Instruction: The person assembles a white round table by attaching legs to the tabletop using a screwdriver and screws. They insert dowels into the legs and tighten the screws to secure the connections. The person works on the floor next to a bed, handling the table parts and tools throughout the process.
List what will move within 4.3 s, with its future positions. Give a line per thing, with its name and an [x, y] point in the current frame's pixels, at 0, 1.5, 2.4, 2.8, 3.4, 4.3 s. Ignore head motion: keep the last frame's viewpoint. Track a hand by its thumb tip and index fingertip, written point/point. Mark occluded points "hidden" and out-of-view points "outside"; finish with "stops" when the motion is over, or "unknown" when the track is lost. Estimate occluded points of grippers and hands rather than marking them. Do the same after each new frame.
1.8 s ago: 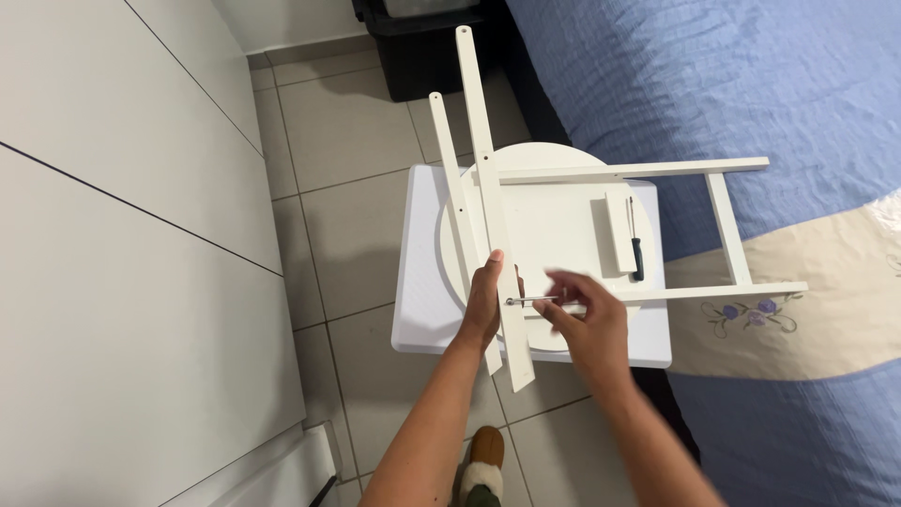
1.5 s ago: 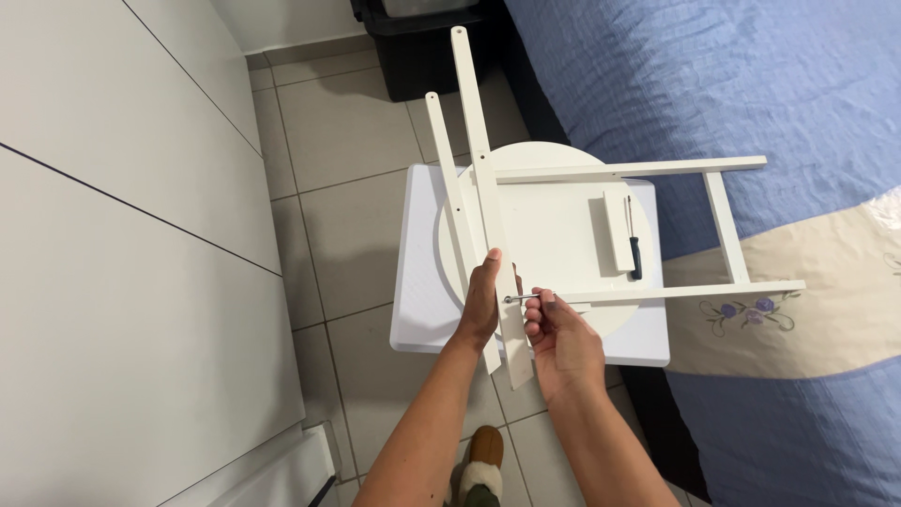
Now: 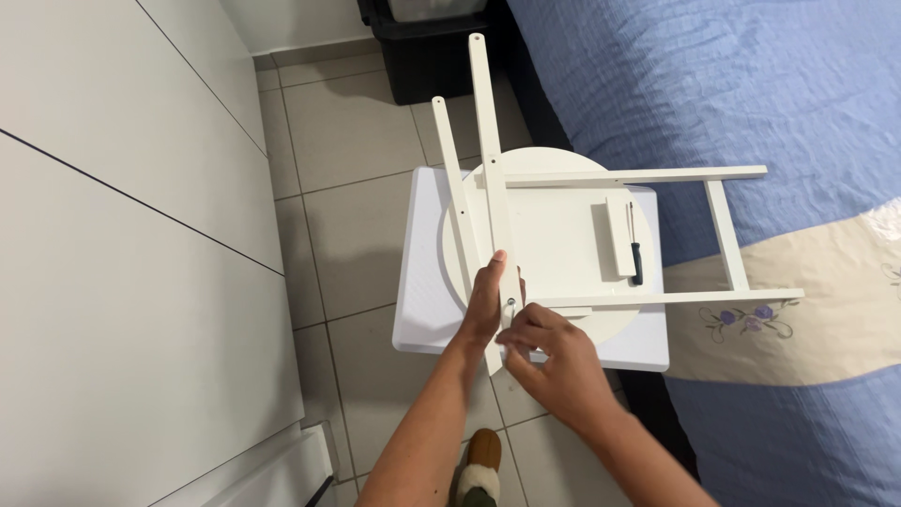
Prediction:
metal Allen key: [508, 321] [532, 293] [517, 312] [510, 320] [532, 310] [510, 278]
left hand: [496, 251]/[512, 293] [500, 258]/[509, 289] [523, 280]/[519, 295] [504, 263]/[502, 294] stops
right hand: [507, 350]/[501, 342] [535, 289]/[536, 296] [499, 296]/[483, 293] [490, 336]/[499, 335] [545, 325]/[533, 317] [517, 294]/[516, 277]

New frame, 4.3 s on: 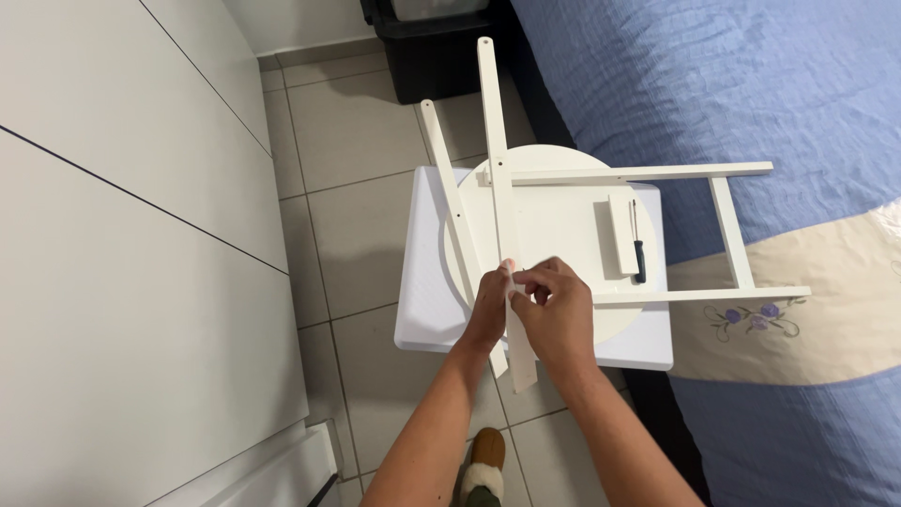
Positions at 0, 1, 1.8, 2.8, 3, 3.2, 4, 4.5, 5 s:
metal Allen key: [510, 280] [504, 317] [533, 287] [521, 314] [519, 319] [516, 326] [531, 310] [541, 301] [509, 287]
left hand: [505, 258]/[512, 290] [503, 261]/[516, 296] [502, 260]/[521, 289] [517, 274]/[513, 292] [507, 265]/[511, 298] [504, 264]/[519, 297] [506, 269]/[526, 307] [508, 268]/[526, 299] [507, 269]/[522, 299]
right hand: [517, 296]/[516, 279] [487, 324]/[518, 316] [539, 294]/[545, 274] [505, 324]/[493, 325] [521, 346]/[515, 346] [493, 338]/[527, 310] [536, 311]/[517, 310] [532, 311]/[541, 305] [518, 305]/[509, 278]

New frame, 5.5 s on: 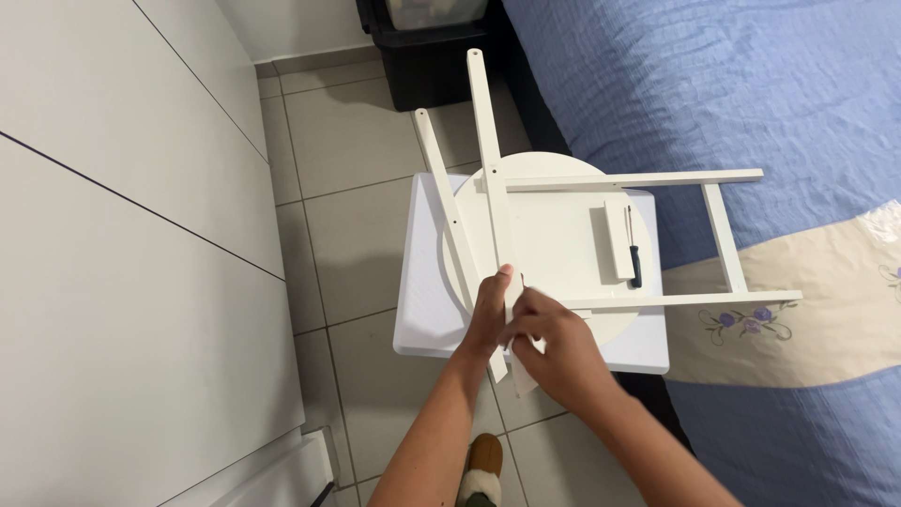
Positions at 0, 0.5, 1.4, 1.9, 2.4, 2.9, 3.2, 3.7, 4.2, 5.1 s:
metal Allen key: [517, 301] [525, 320] [534, 290] [527, 282] [523, 298] [520, 314] [526, 313] [531, 296] [532, 294] [519, 316]
left hand: [505, 264]/[509, 301] [507, 264]/[510, 299] [504, 264]/[521, 295] [508, 263]/[527, 293] [510, 266]/[509, 301] [504, 265]/[516, 294] [506, 261]/[521, 294] [505, 259]/[521, 290] [504, 259]/[522, 294] [506, 261]/[507, 294]
right hand: [514, 341]/[506, 342] [515, 329]/[526, 321] [533, 298]/[535, 291] [514, 294]/[516, 279] [525, 337]/[515, 347] [510, 321]/[518, 299] [523, 321]/[524, 310] [538, 299]/[528, 291] [545, 285]/[524, 296] [526, 328]/[511, 342]

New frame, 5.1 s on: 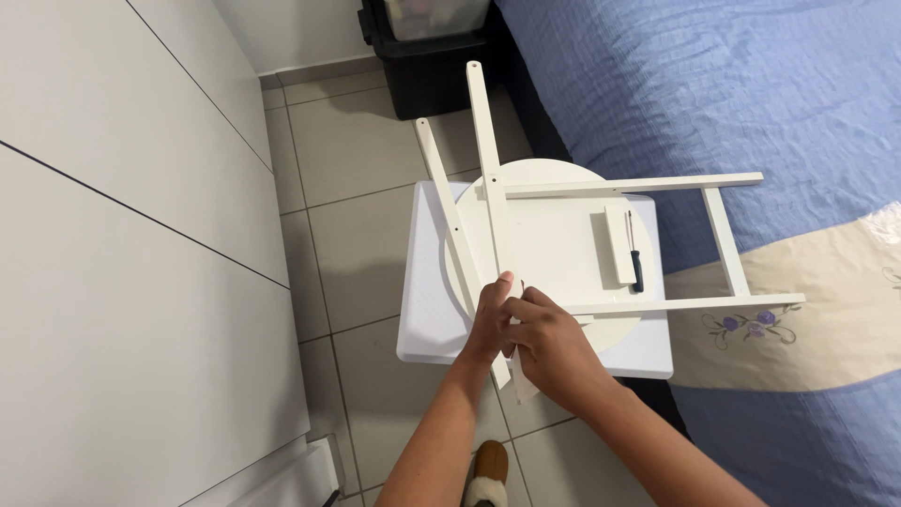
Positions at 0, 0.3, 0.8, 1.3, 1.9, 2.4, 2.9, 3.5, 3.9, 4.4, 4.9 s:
white wooden table leg: [501, 231] [500, 236] [501, 236] [501, 234] [495, 241] [501, 235] [518, 226] [505, 240] [500, 236] [491, 251] [490, 253]
metal Allen key: [519, 326] [515, 333] [528, 315] [535, 300] [541, 302] [565, 310] [581, 307] [553, 300] [546, 305] [525, 304] [532, 341]
metal bolt: [515, 318] [515, 319] [515, 319] [517, 318] [518, 322] [541, 331] [558, 326] hidden hidden hidden [520, 334]
left hand: [506, 272]/[508, 304] [502, 274]/[513, 308] [503, 277]/[522, 308] [505, 276]/[523, 305] [510, 284]/[523, 316] [523, 291]/[524, 330] [542, 298]/[533, 338] [525, 336]/[540, 315] [511, 330]/[534, 329] [505, 306]/[523, 329] [500, 305]/[521, 330]
right hand: [527, 338]/[512, 352] [493, 335]/[521, 328] [533, 319]/[518, 315] [540, 303]/[536, 308] [536, 307]/[530, 322] [552, 318]/[544, 332] [570, 314]/[559, 326] [544, 308]/[539, 330] [536, 316]/[533, 328] [523, 325]/[527, 316] [540, 355]/[524, 362]

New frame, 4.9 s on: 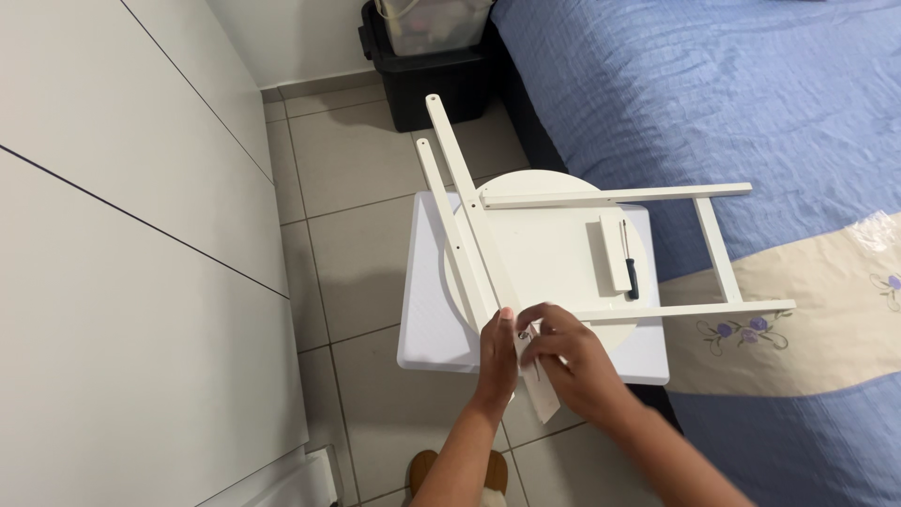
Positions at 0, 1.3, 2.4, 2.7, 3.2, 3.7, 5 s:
metal Allen key: [534, 342] hidden [535, 331] [532, 319] stops
left hand: [501, 308]/[521, 333] [504, 312]/[529, 323] [500, 307]/[523, 331] [508, 308]/[536, 324] [504, 306]/[517, 336] [507, 305]/[527, 328] [544, 316]/[540, 340]
right hand: [541, 356]/[526, 363] [509, 348]/[499, 337] [548, 332]/[540, 336] [530, 299]/[528, 296] [509, 360]/[526, 358] [547, 303]/[538, 303] [548, 331]/[538, 318]

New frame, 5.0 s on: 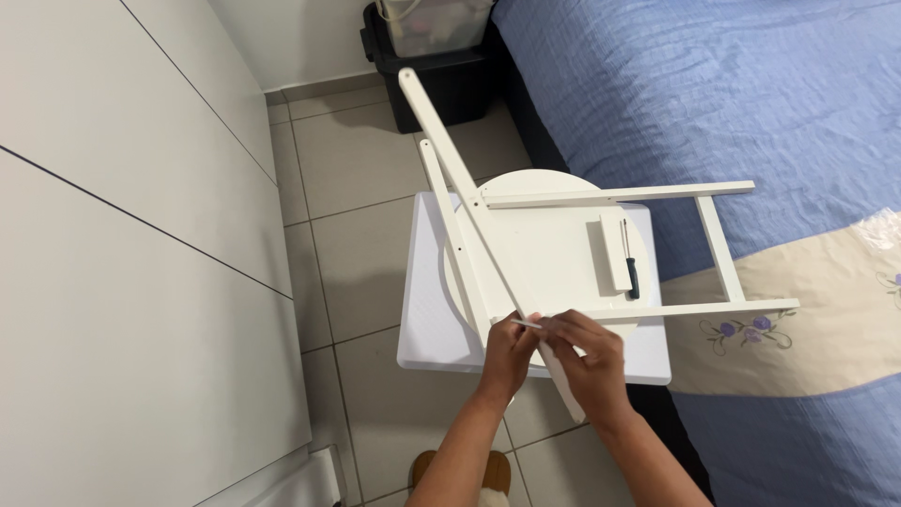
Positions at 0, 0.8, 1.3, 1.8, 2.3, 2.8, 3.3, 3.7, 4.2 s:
white wooden table leg: [497, 246] [499, 245] [513, 239] [512, 233] [508, 237] [539, 227] [577, 240] [655, 244] [857, 273]
metal Allen key: [527, 324] [564, 318] hidden hidden hidden hidden hidden hidden hidden
metal bolt: hidden [546, 342] [552, 324] [535, 319] [535, 314] [536, 306] [568, 315] [626, 338] [762, 358]
left hand: [541, 316]/[538, 341] [538, 318]/[539, 340] [528, 310]/[528, 286] [517, 313]/[535, 315] [518, 315]/[538, 322] [528, 326]/[522, 347] [523, 386]/[487, 371] [617, 371]/[601, 352] [751, 379]/[749, 372]
right hand: [545, 331]/[535, 318] [560, 321]/[558, 327] [555, 331]/[545, 343] [536, 314]/[543, 324] [535, 319]/[541, 318] [539, 314]/[529, 321] [568, 321]/[557, 325] [627, 347]/[609, 345] [765, 369]/[739, 365]

